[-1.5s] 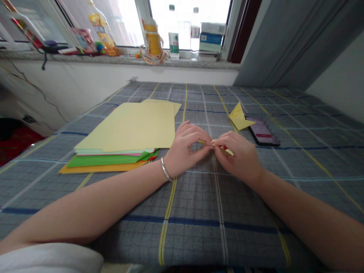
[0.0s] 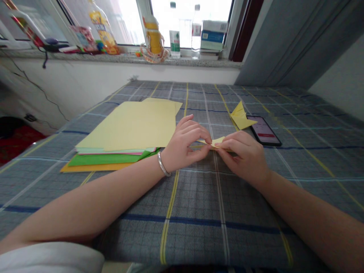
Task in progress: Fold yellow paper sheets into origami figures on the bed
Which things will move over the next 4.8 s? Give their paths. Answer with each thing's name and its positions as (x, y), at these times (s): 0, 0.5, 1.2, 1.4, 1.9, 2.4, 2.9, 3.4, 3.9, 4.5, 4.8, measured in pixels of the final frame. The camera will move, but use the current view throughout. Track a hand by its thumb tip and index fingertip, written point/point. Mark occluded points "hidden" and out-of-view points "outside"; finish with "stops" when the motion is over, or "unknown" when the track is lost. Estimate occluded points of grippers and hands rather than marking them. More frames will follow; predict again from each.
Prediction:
folded yellow paper sheet: (217, 143) (219, 141) (218, 141) (220, 137) (214, 142) (215, 140) (215, 140) (217, 131) (219, 130) (216, 137) (212, 138)
left hand: (213, 146)/(210, 147) (218, 154)/(213, 152) (213, 150)/(210, 150) (207, 143)/(204, 144) (212, 149)/(209, 150) (209, 153)/(209, 155) (204, 145)/(205, 147) (199, 138)/(200, 140) (197, 136)/(197, 139) (200, 140)/(198, 142) (199, 143)/(197, 145)
right hand: (218, 149)/(219, 150) (216, 150)/(219, 155) (218, 150)/(218, 151) (222, 145)/(221, 146) (215, 148)/(216, 152) (215, 154)/(215, 157) (221, 146)/(222, 148) (234, 135)/(234, 139) (247, 131)/(246, 132) (226, 145)/(227, 141) (222, 145)/(221, 147)

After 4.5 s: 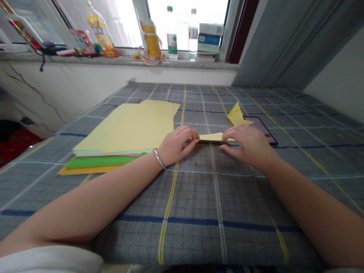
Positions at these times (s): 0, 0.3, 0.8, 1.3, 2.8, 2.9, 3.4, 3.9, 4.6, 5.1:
folded yellow paper sheet: (213, 137) (209, 139) (208, 140) (209, 143) (221, 151) (220, 151) (218, 137) (213, 145) stops
left hand: (197, 141)/(195, 143) (196, 144)/(194, 146) (202, 147)/(201, 149) (196, 145)/(195, 147) (200, 157)/(198, 125) (200, 156)/(197, 125) (193, 133)/(195, 133) (193, 149)/(203, 147) (200, 154)/(200, 153) (197, 145)/(195, 148)
right hand: (222, 145)/(224, 142) (219, 145)/(218, 148) (212, 148)/(212, 152) (219, 149)/(219, 153) (224, 143)/(222, 139) (225, 141)/(223, 140) (235, 130)/(233, 132) (227, 144)/(225, 146) (219, 164)/(218, 149) (218, 159)/(217, 152)

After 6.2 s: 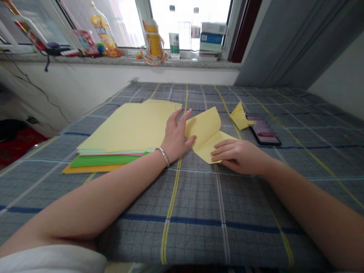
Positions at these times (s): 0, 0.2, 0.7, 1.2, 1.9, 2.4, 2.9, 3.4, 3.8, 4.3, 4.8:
left hand: (197, 136)/(191, 111) (198, 142)/(200, 127) (202, 151)/(207, 137) (203, 155)/(208, 141) (206, 159)/(211, 144) (206, 158)/(211, 144) (203, 152)/(212, 146) (206, 154)/(213, 147) (203, 159)/(212, 144) (199, 150)/(212, 144) (207, 155)/(214, 153)
right hand: (221, 161)/(212, 164) (224, 160)/(217, 164) (224, 152)/(225, 157) (219, 147)/(224, 151) stops

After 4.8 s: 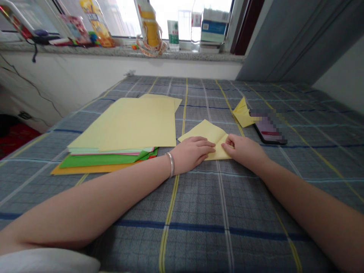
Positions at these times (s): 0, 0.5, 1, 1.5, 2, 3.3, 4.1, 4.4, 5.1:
left hand: (209, 155)/(215, 152) (208, 156)/(217, 154) (209, 156)/(216, 154) (209, 156)/(215, 153) (211, 157)/(213, 153) (211, 157)/(221, 153) (204, 158)/(211, 163) (197, 156)/(202, 165) (210, 165)/(211, 156)
right hand: (224, 144)/(228, 148) (224, 144)/(227, 147) (225, 157)/(219, 154) (224, 165)/(211, 160) (224, 164)/(214, 162) (239, 164)/(241, 169) (250, 163)/(252, 171) (251, 164)/(255, 172) (223, 161)/(221, 157)

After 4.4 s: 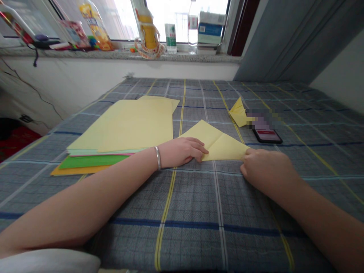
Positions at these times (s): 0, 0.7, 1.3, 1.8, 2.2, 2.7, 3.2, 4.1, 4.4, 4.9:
folded yellow paper sheet: (214, 142) (212, 141) (213, 138) (211, 138) (208, 136) (208, 136) (205, 133) (211, 135) (212, 134) (209, 137)
left hand: (194, 155)/(198, 164) (206, 164)/(207, 156) (212, 157)/(205, 156) (205, 150)/(200, 151) (198, 146)/(196, 148) (196, 149)/(197, 148) (212, 154)/(205, 153) (203, 146)/(197, 146) (198, 143)/(192, 144) (209, 157)/(214, 146)
right hand: (246, 162)/(250, 170) (219, 160)/(217, 157) (215, 155)/(216, 158) (228, 151)/(226, 154) (242, 144)/(240, 146) (231, 150)/(229, 150) (217, 156)/(219, 159) (238, 147)/(237, 150) (244, 146)/(243, 149) (230, 156)/(226, 157)

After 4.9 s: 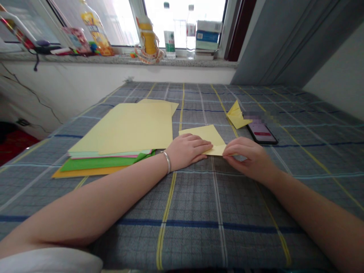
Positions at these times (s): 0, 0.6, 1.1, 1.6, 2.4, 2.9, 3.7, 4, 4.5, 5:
folded yellow paper sheet: (208, 139) (206, 138) (208, 140) (218, 146) (206, 127) (209, 131) (214, 146) stops
left hand: (208, 158)/(213, 148) (202, 150)/(205, 147) (204, 155)/(211, 147) (207, 150)/(218, 156) (191, 126)/(196, 116) (196, 134)/(196, 119) (192, 138)/(177, 113) (205, 155)/(212, 145) (205, 162)/(214, 161) (200, 160)/(213, 159)
right hand: (228, 157)/(224, 158) (237, 152)/(235, 153) (230, 153)/(222, 147) (229, 150)/(229, 127) (225, 141)/(226, 126) (225, 141)/(222, 127) (230, 144)/(234, 131) (231, 146)/(230, 132) (239, 148)/(227, 144) (236, 161)/(224, 158)

